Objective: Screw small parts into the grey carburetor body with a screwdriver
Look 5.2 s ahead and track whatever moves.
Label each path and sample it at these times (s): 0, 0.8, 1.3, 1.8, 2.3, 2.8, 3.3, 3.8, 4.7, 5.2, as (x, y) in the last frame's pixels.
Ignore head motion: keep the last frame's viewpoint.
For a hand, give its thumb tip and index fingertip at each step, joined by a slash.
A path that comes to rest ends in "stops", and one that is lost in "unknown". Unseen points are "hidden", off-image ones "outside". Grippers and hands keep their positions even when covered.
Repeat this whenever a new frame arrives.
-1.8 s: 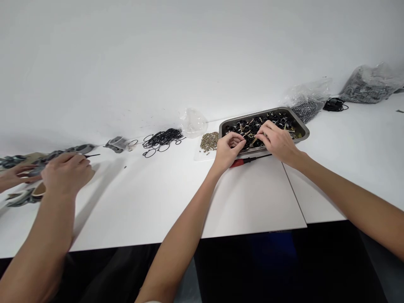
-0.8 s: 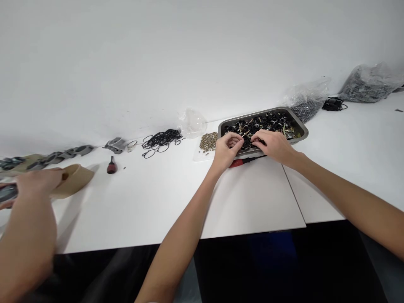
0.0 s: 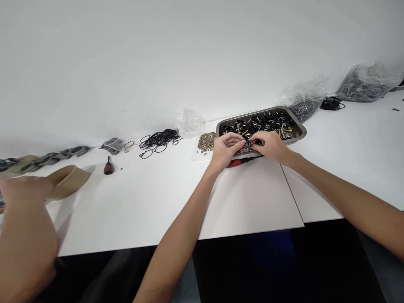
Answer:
black lever part with brass shaft: (248, 144) (246, 144) (246, 145) (247, 144) (245, 145) (246, 145) (246, 142) (243, 140) stops
left hand: (249, 141)/(244, 142) (245, 145)/(242, 145) (245, 145)/(243, 145) (245, 145)/(244, 145) (249, 145)/(243, 145) (251, 145)/(244, 145) (251, 145)/(243, 144) (249, 140)/(239, 135) stops

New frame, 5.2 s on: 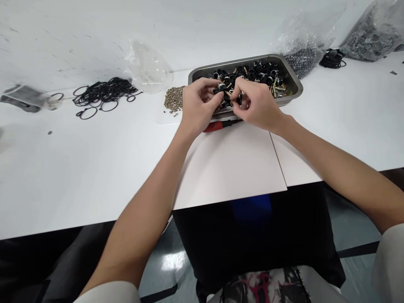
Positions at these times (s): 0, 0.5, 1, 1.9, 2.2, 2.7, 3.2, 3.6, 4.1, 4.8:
black lever part with brass shaft: (224, 90) (224, 88) (228, 94) (229, 98) (230, 97) (230, 99) (230, 98) (228, 96) (230, 97) (238, 87)
left hand: (231, 90)/(223, 84) (227, 93)/(223, 80) (223, 100)/(229, 88) (222, 106)/(231, 97) (223, 104)/(229, 91) (224, 106)/(230, 94) (224, 104)/(231, 92) (220, 99)/(224, 88) (224, 102)/(225, 88) (228, 105)/(233, 99)
right hand: (233, 104)/(235, 103) (224, 97)/(235, 94) (228, 100)/(236, 99) (229, 106)/(231, 99) (231, 104)/(227, 94) (231, 105)/(231, 99) (232, 104)/(230, 96) (227, 114)/(223, 89) (228, 109)/(224, 89) (235, 84)/(234, 81)

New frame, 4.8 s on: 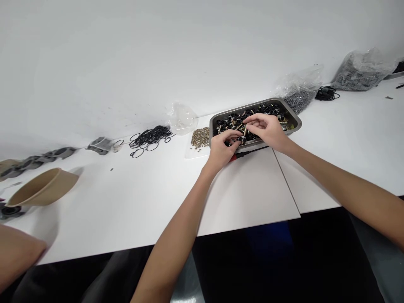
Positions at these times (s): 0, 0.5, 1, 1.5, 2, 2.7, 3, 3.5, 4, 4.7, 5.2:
black lever part with brass shaft: (246, 129) (252, 121) (251, 118) (250, 121) (246, 126) (243, 133) (242, 135) (239, 134) (238, 135) (239, 136) (241, 140)
left hand: (240, 141)/(243, 136) (240, 137)/(239, 133) (241, 138)/(240, 134) (246, 136)/(243, 134) (247, 138)/(245, 136) (246, 136)/(244, 136) (245, 138)/(244, 135) (237, 134)/(237, 129) (236, 131)/(238, 128) (240, 130)/(236, 132) (241, 132)/(239, 136)
right hand: (244, 127)/(243, 124) (250, 121)/(250, 119) (248, 115)/(251, 107) (246, 117)/(252, 113) (246, 125)/(253, 119) (242, 135)/(242, 128) (243, 140)/(242, 132) (241, 136)/(239, 129) (238, 139)/(243, 138) (238, 142)/(245, 142) (238, 136)/(247, 139)

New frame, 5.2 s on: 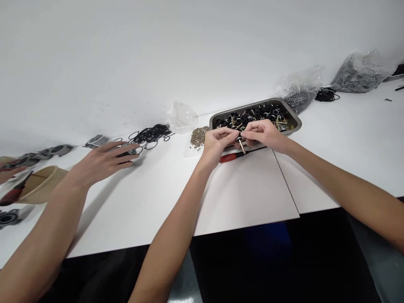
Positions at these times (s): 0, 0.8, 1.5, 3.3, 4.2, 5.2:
black lever part with brass shaft: (241, 140) (238, 139) (206, 127) (110, 139) (128, 149) (171, 163)
grey carburetor body: (129, 157) (129, 157) (129, 157) (126, 155) (142, 158) (173, 176)
left hand: (241, 132)/(239, 135) (242, 130)/(238, 132) (203, 115)/(201, 126) (114, 134)/(109, 138) (121, 143)/(120, 145) (169, 155)/(165, 159)
right hand: (238, 135)/(247, 139) (254, 129)/(260, 133) stops

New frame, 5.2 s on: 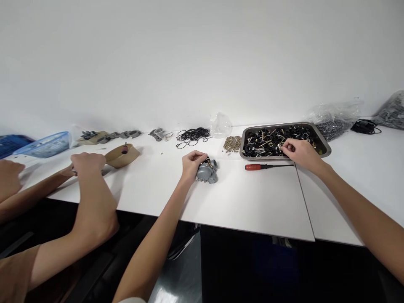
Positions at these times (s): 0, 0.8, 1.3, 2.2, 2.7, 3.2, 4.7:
black lever part with brass shaft: (208, 161) (250, 170) (213, 179) (231, 173) (251, 165) (256, 167) (257, 206)
grey carburetor body: (207, 172) (249, 189) (247, 190) (257, 169) (261, 169) (263, 166) (268, 190)
left hand: (208, 155)/(204, 157) (258, 167)/(251, 166) (214, 171)/(209, 173) (229, 169)/(224, 171) (249, 159)/(246, 162) (255, 168)/(260, 170) (254, 205)/(250, 205)
right hand: (281, 149)/(286, 153) (282, 148)/(287, 152) (248, 205)/(234, 181) (257, 155)/(253, 171) (258, 154)/(252, 171) (260, 151)/(254, 170) (255, 183)/(275, 182)

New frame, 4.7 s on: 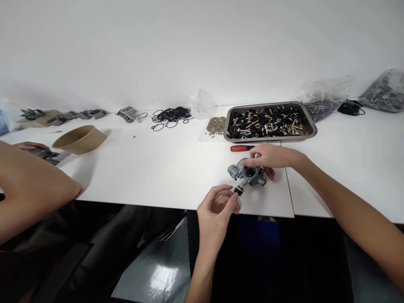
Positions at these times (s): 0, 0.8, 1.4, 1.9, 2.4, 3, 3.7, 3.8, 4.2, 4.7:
black lever part with brass shaft: (239, 190) (242, 182) (248, 176) (246, 171) stops
grey carburetor body: (249, 173) (254, 179) (259, 174) (258, 170) stops
left hand: (235, 190)/(232, 189) (241, 184)/(239, 184) (249, 180)/(248, 173) (245, 175)/(245, 169) (244, 174)/(242, 170) (245, 174)/(241, 170) (246, 176)/(245, 168) (245, 176)/(245, 168) (245, 177)/(243, 169) (238, 150)/(242, 140)
right hand: (237, 167)/(259, 166) (246, 173)/(267, 183) (250, 167)/(272, 178) (253, 161)/(271, 175) (254, 162)/(267, 176) stops

